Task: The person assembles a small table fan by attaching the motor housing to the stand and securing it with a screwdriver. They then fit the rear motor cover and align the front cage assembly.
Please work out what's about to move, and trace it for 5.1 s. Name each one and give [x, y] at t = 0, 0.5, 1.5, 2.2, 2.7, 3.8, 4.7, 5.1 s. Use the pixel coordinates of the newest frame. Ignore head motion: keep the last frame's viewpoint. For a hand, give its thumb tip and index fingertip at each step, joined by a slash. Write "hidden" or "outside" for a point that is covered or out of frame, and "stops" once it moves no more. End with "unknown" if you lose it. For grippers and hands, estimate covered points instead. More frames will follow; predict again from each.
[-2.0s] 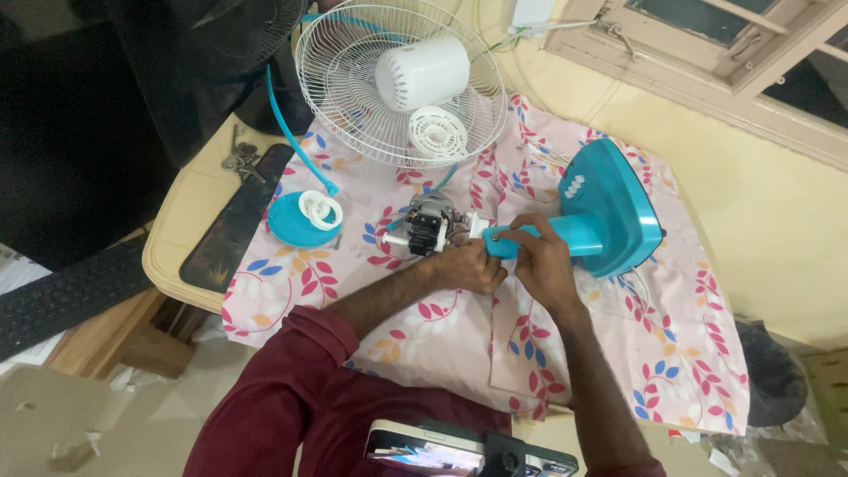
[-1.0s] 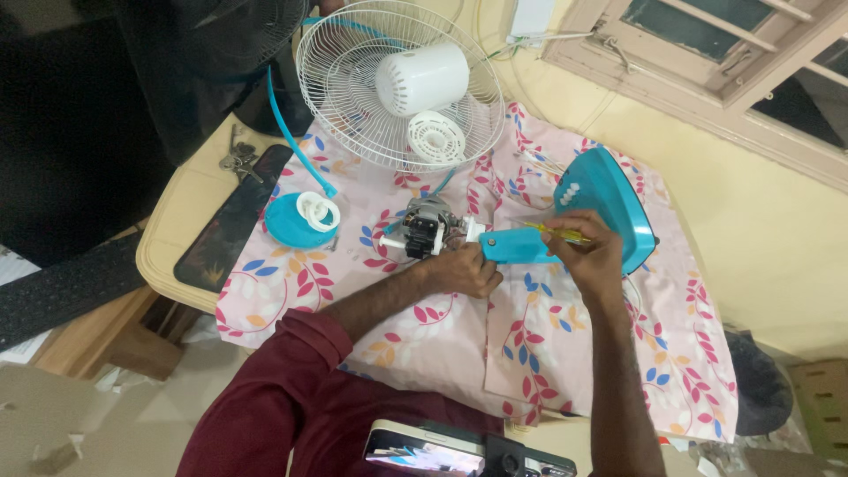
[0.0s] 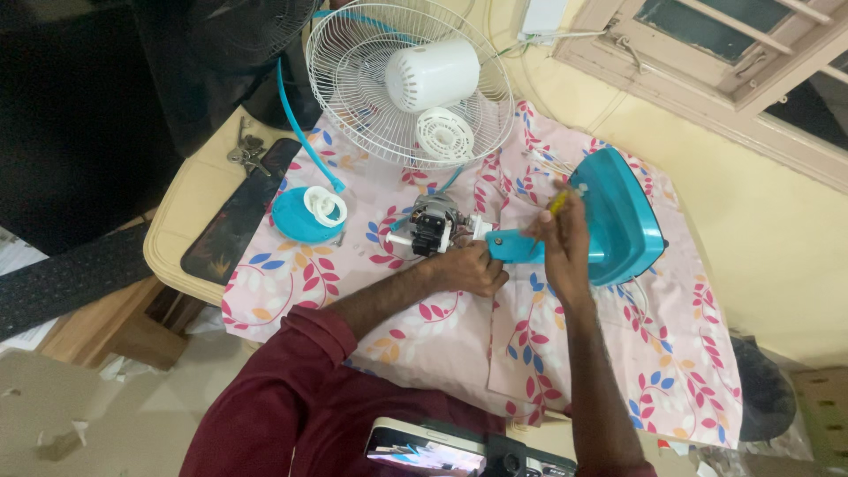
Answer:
teal table fan stand with exposed motor: [535, 246] [581, 241] [564, 233] [582, 201] [593, 210] [586, 211] [571, 199] [577, 196]
yellow-handled screwdriver: [553, 208] [519, 217] [584, 249] [537, 236] [542, 233] [535, 240] [572, 272] [572, 278]
left hand: [487, 266]/[481, 268] [488, 268]/[482, 269] [490, 241]/[493, 233] [486, 212]/[487, 187] [496, 209]/[483, 186] [509, 225]/[491, 227] [500, 235]/[493, 219] [501, 222]/[494, 211]
right hand: [545, 212]/[553, 185] [515, 223]/[515, 221] [564, 244]/[576, 239] [546, 217]/[553, 199] [541, 227]/[555, 181] [550, 241]/[541, 199] [561, 247]/[580, 223] [572, 265]/[557, 269]

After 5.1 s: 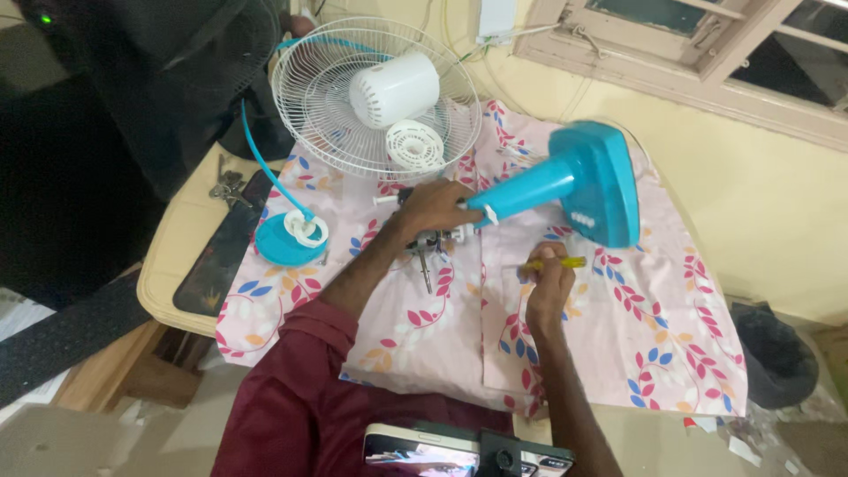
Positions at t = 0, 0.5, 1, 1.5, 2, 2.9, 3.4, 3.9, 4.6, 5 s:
yellow-handled screwdriver: [551, 264] [511, 261] [507, 261] [504, 258] [503, 248] [505, 243] [493, 246] [502, 241] stops
right hand: [549, 251]/[536, 257] [508, 266]/[517, 255] [500, 259]/[508, 247] [496, 254]/[504, 248] [499, 253]/[515, 247] [499, 246]/[516, 239] [494, 257]/[511, 251] [497, 247]/[519, 236] [495, 239]/[510, 249] [501, 246]/[519, 247]

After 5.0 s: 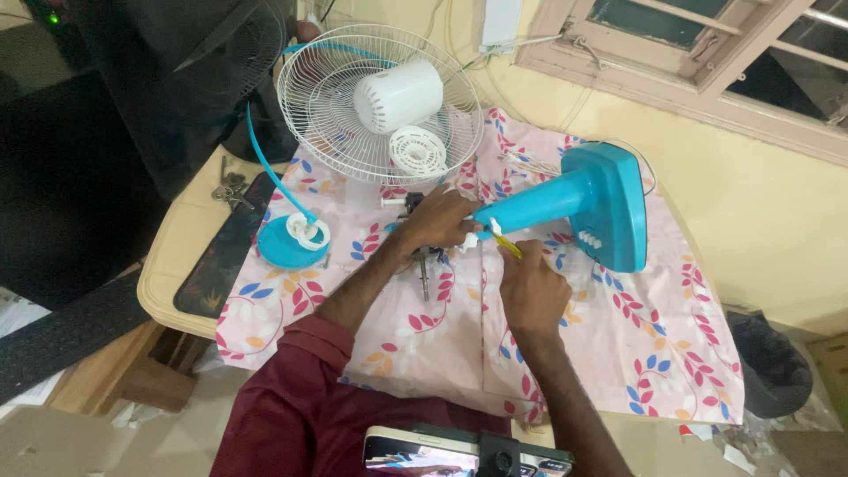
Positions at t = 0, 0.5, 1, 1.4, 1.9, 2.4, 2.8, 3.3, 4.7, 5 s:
right hand: [505, 248]/[523, 249] [509, 244]/[519, 240] [503, 253]/[517, 257] [496, 253]/[510, 247] [495, 256]/[519, 250] [492, 259]/[503, 268] [496, 262]/[510, 252] [500, 254]/[506, 256] [509, 245]/[494, 260] [487, 252]/[496, 250]

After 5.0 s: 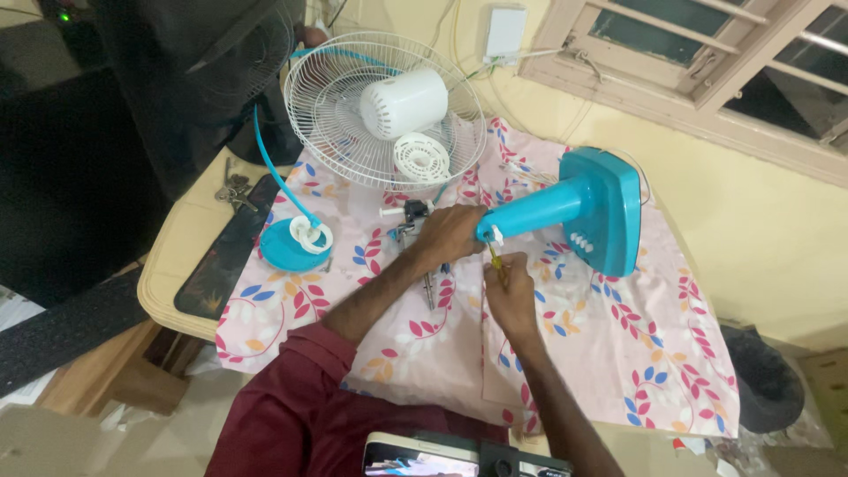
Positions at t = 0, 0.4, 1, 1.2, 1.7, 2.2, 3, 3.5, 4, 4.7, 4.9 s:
teal table fan stand with exposed motor: [550, 204] [551, 206] [548, 204] [550, 204] [550, 204] [550, 205] [550, 209] [551, 209] [535, 195] stops
yellow-handled screwdriver: [496, 261] [495, 248] [496, 250] [495, 250] [494, 251] [492, 246] [493, 250] [494, 252] [518, 252] [494, 242] [493, 241]
right hand: [490, 262]/[499, 260] [488, 255]/[497, 261] [497, 252]/[488, 264] [499, 256]/[495, 262] [493, 255]/[502, 261] [485, 257]/[491, 258] [493, 248]/[492, 264] [496, 251]/[483, 259] [499, 242]/[510, 244] [497, 236]/[489, 216] [504, 237]/[486, 219]

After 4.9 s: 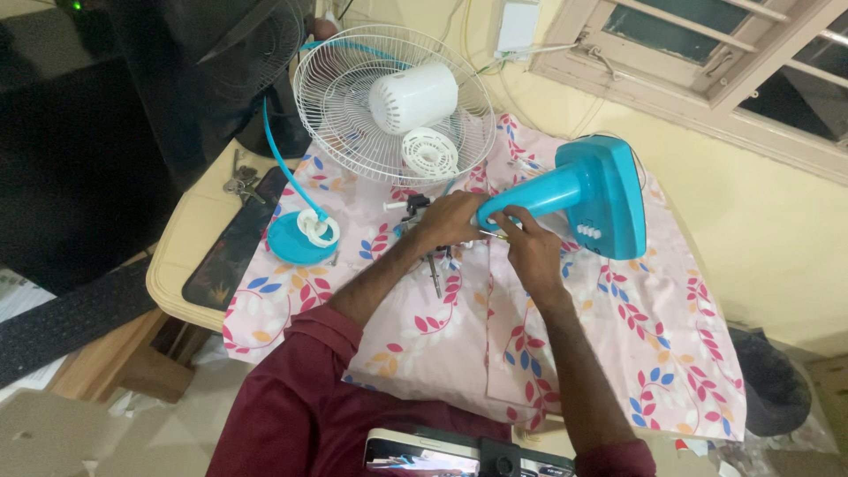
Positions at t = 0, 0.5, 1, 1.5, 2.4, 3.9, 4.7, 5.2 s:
teal table fan stand with exposed motor: [551, 192] [551, 191] [540, 181] [552, 208] [556, 230] [580, 222] [585, 219] [589, 216]
yellow-handled screwdriver: [501, 237] [572, 237] [626, 203] [681, 247] [648, 308] [715, 271] [568, 227] [564, 217]
left hand: [490, 237]/[491, 207] [486, 238]/[489, 210] [481, 246]/[471, 195] [429, 272]/[420, 192] [427, 268]/[423, 192] [480, 287]/[474, 221] [476, 280]/[474, 220] [474, 281]/[473, 219]
right hand: [513, 232]/[494, 214] [558, 212]/[556, 209] [584, 217]/[624, 204] [616, 246]/[662, 253] [598, 290]/[632, 316] [676, 256]/[685, 279] [559, 230]/[560, 231] [529, 220]/[559, 222]

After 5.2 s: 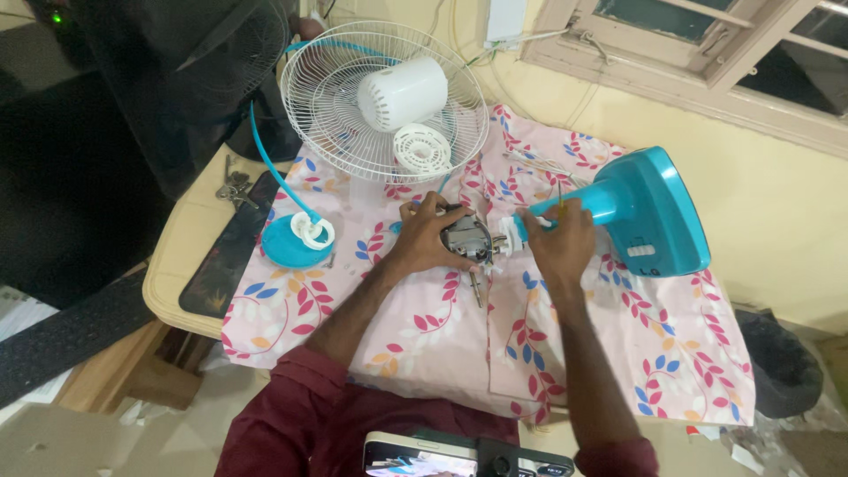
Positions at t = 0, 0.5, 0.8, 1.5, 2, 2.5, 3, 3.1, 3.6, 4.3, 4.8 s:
teal table fan stand with exposed motor: [586, 205] [574, 201] [577, 198] [574, 200] [569, 190] [567, 188] [571, 186] [570, 185] [571, 185] [575, 195] [576, 191]
yellow-handled screwdriver: [560, 208] [630, 241] [721, 244] [722, 252] [634, 238] [549, 226] [563, 207] [566, 209] [556, 219] [556, 231] [550, 229]
left hand: [471, 276]/[468, 214] [474, 266]/[467, 209] [471, 268]/[465, 211] [460, 264]/[465, 207] [465, 262]/[464, 202] [465, 261]/[464, 202] [464, 258]/[464, 200] [463, 258]/[463, 201] [467, 259]/[463, 200] [456, 260]/[465, 186] [456, 256]/[453, 178]
right hand: [524, 212]/[555, 213] [606, 239]/[625, 221] [649, 247]/[681, 254] [645, 249]/[693, 250] [590, 235]/[607, 227] [520, 225]/[539, 225] [531, 212]/[554, 213] [526, 219]/[558, 216] [521, 209]/[547, 208] [519, 221]/[543, 214] [524, 215]/[543, 230]

